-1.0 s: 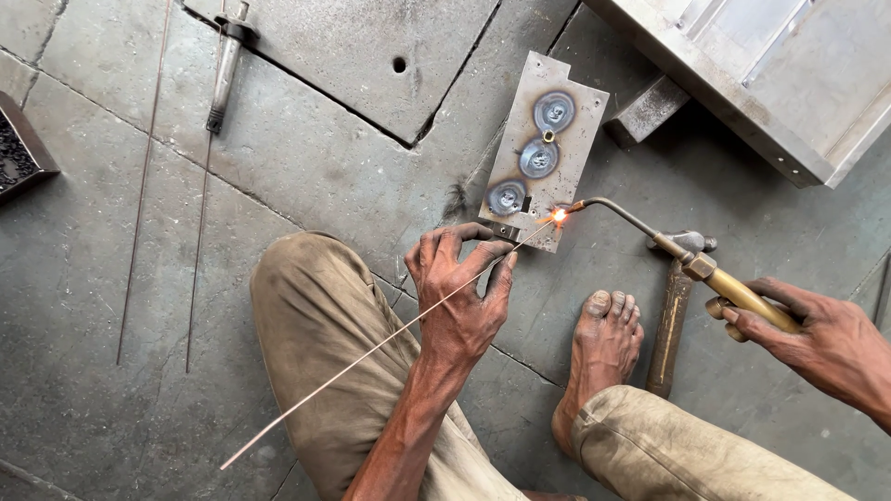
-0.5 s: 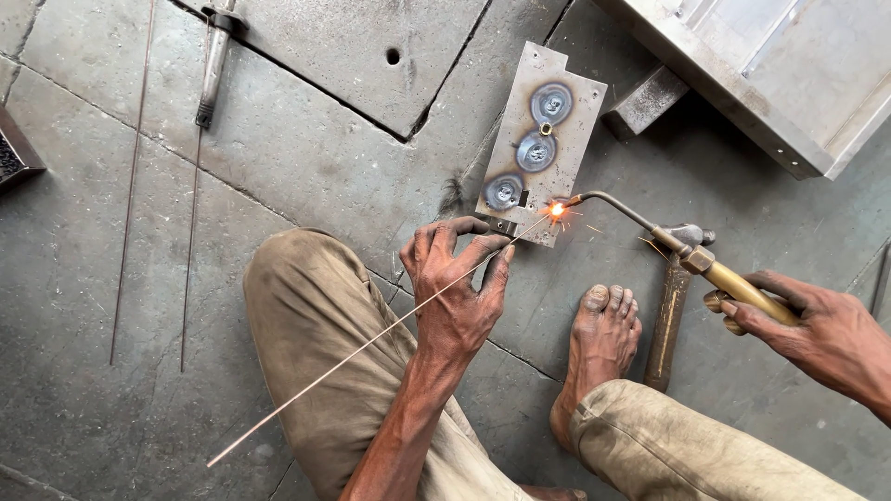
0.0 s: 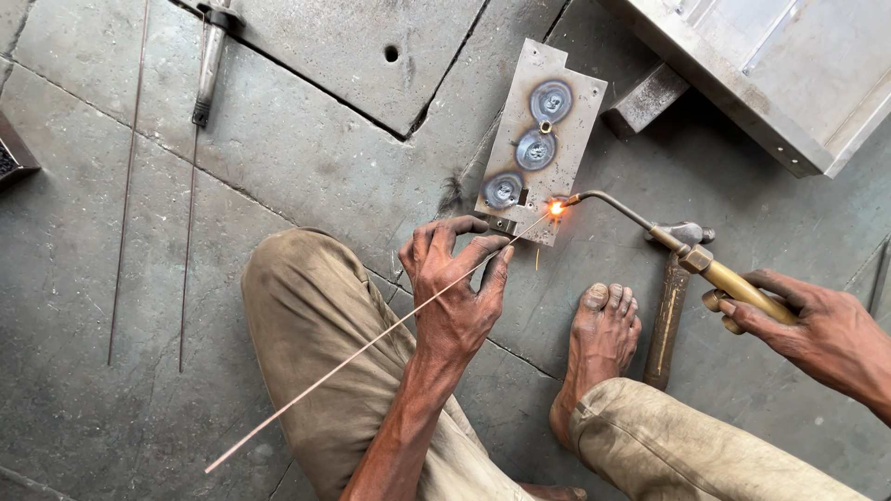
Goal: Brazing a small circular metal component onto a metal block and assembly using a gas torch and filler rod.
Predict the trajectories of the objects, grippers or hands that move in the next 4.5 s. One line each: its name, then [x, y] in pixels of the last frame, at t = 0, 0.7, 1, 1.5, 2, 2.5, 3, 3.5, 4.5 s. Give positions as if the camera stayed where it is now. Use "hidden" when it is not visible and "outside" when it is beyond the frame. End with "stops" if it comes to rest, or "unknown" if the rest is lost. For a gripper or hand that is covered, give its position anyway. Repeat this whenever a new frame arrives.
long thin filler rod: [380, 341] [384, 335] [385, 336] [385, 337] [386, 330] [377, 350] [376, 315] [380, 324] [376, 312]

